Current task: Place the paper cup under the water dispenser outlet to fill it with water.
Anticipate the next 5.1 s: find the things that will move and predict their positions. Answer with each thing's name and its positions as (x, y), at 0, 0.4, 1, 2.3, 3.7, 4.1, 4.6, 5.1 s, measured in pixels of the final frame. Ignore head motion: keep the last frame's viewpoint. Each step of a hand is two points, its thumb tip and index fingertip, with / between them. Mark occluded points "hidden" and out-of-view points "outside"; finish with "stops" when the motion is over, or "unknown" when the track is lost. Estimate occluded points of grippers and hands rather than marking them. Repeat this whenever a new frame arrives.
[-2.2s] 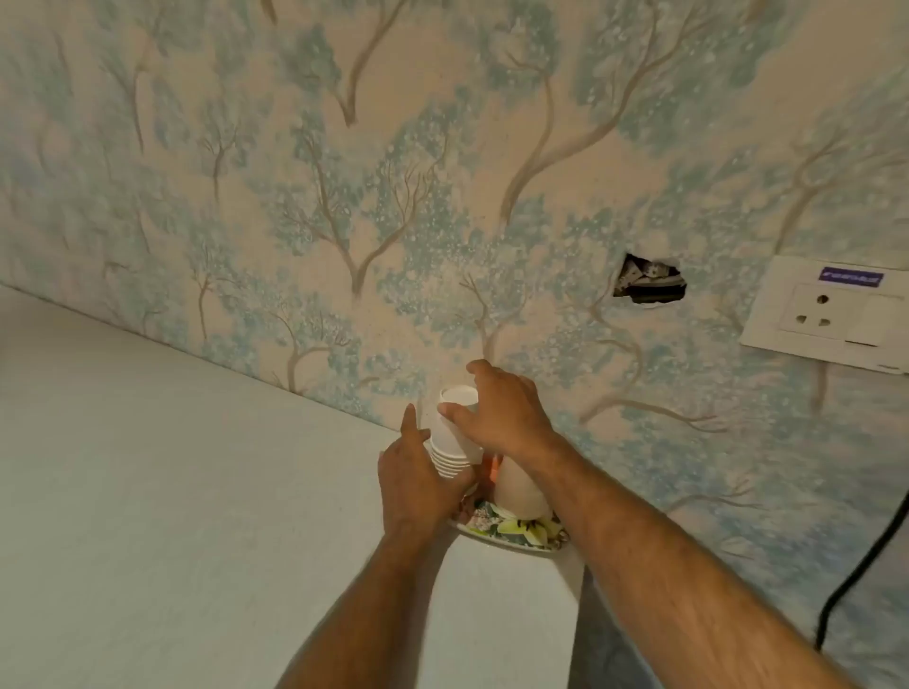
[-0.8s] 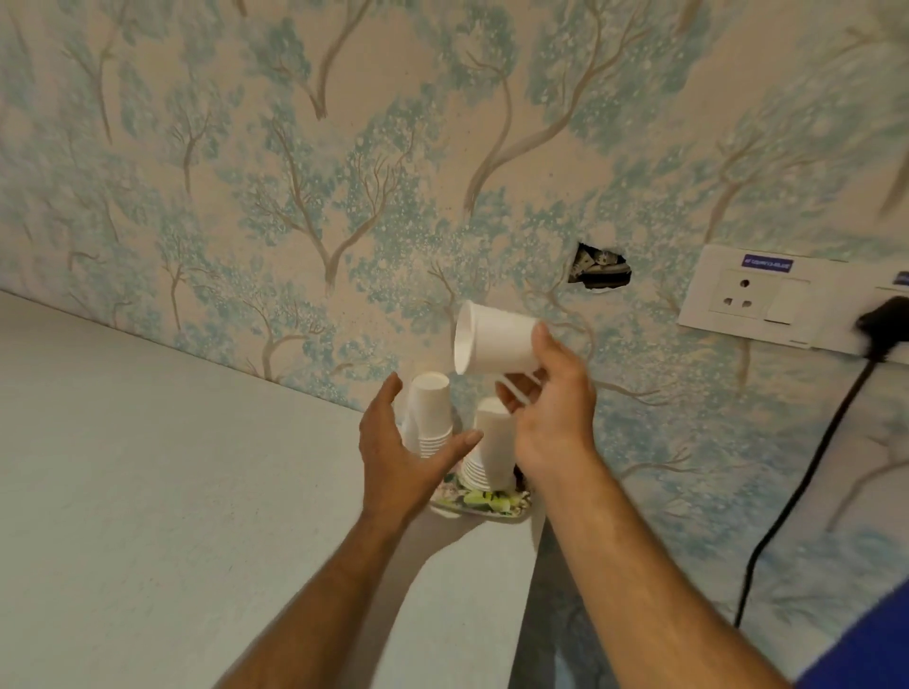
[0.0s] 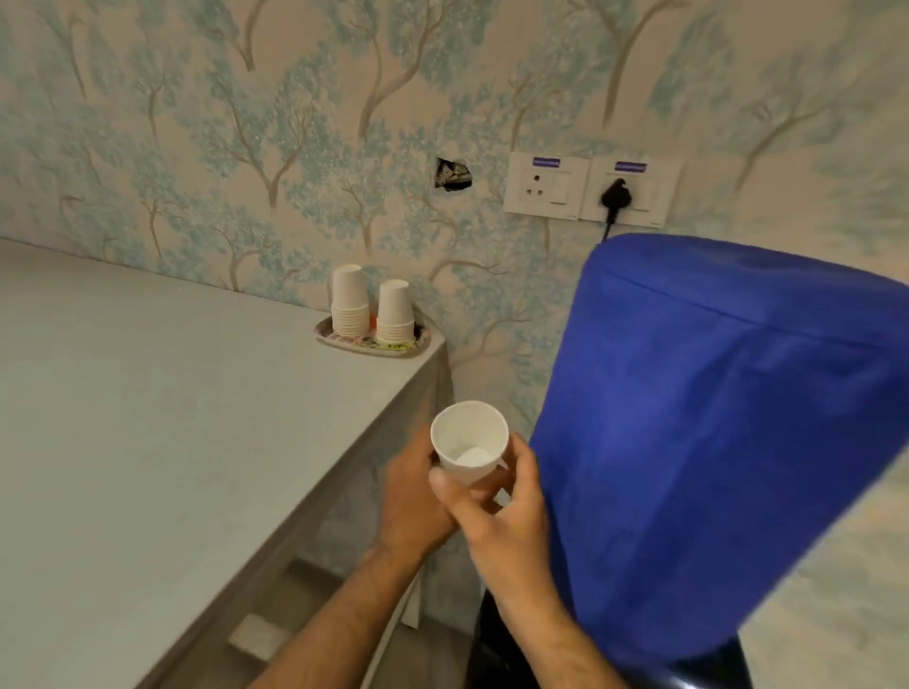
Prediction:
white paper cup: (470, 443) (556, 665) outside outside outside stops
left hand: (507, 479)/(476, 418) outside/(538, 619) outside/(544, 668) (588, 685)/(544, 579) stops
right hand: (431, 480)/(490, 422) outside/(562, 628) outside outside outside outside stops

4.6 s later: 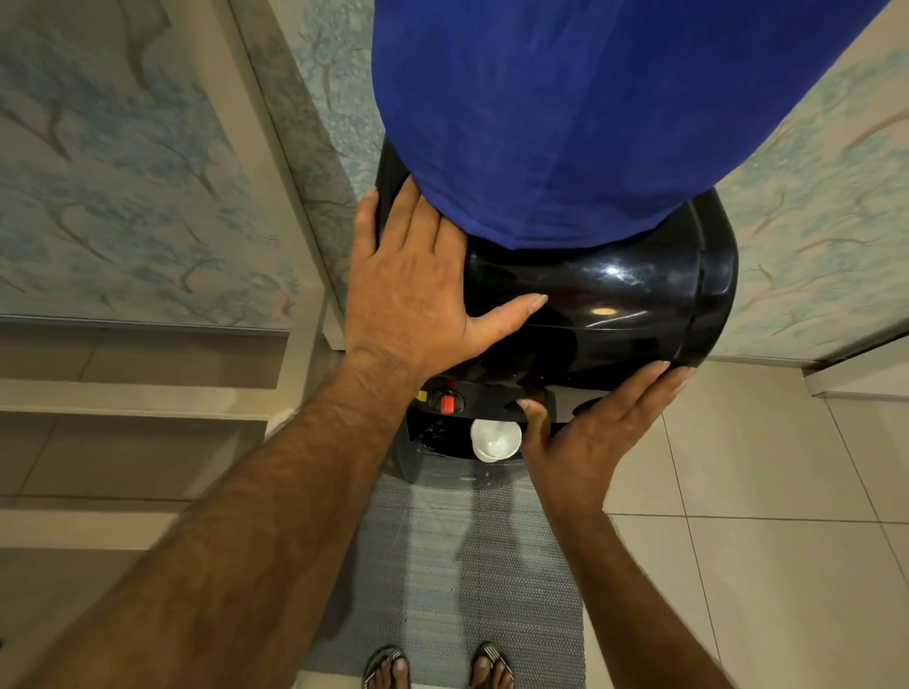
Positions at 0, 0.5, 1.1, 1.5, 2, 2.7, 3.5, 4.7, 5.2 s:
white paper cup: (496, 440) (496, 440) (496, 440) (496, 440) (496, 440) (496, 440) (496, 440) (496, 441) (515, 484)
right hand: (525, 391)/(653, 366) (525, 392)/(655, 367) (526, 388)/(655, 368) (527, 386)/(653, 369) (527, 386)/(654, 369) (527, 387)/(654, 369) (527, 416)/(647, 375) (466, 455)/(500, 431) (474, 510)/(518, 460)

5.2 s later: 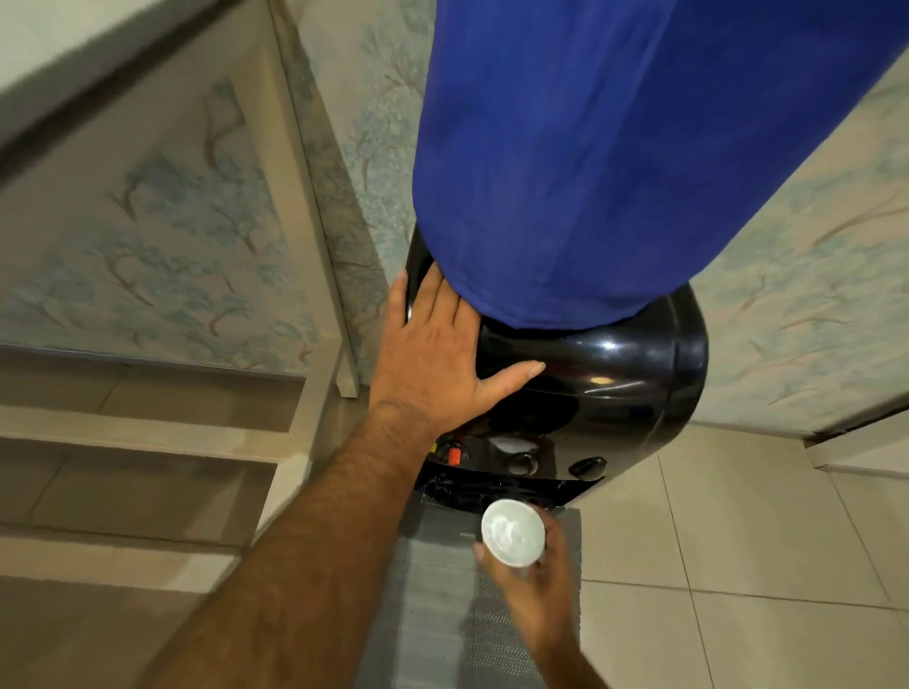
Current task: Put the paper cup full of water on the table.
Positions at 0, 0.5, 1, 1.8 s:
white paper cup: (513, 536) (533, 522) (239, 362) outside
left hand: (536, 360)/(479, 266) (469, 351)/(428, 247) outside unknown
right hand: (474, 560)/(517, 513) (453, 576)/(506, 486) (69, 473)/(215, 306) unknown

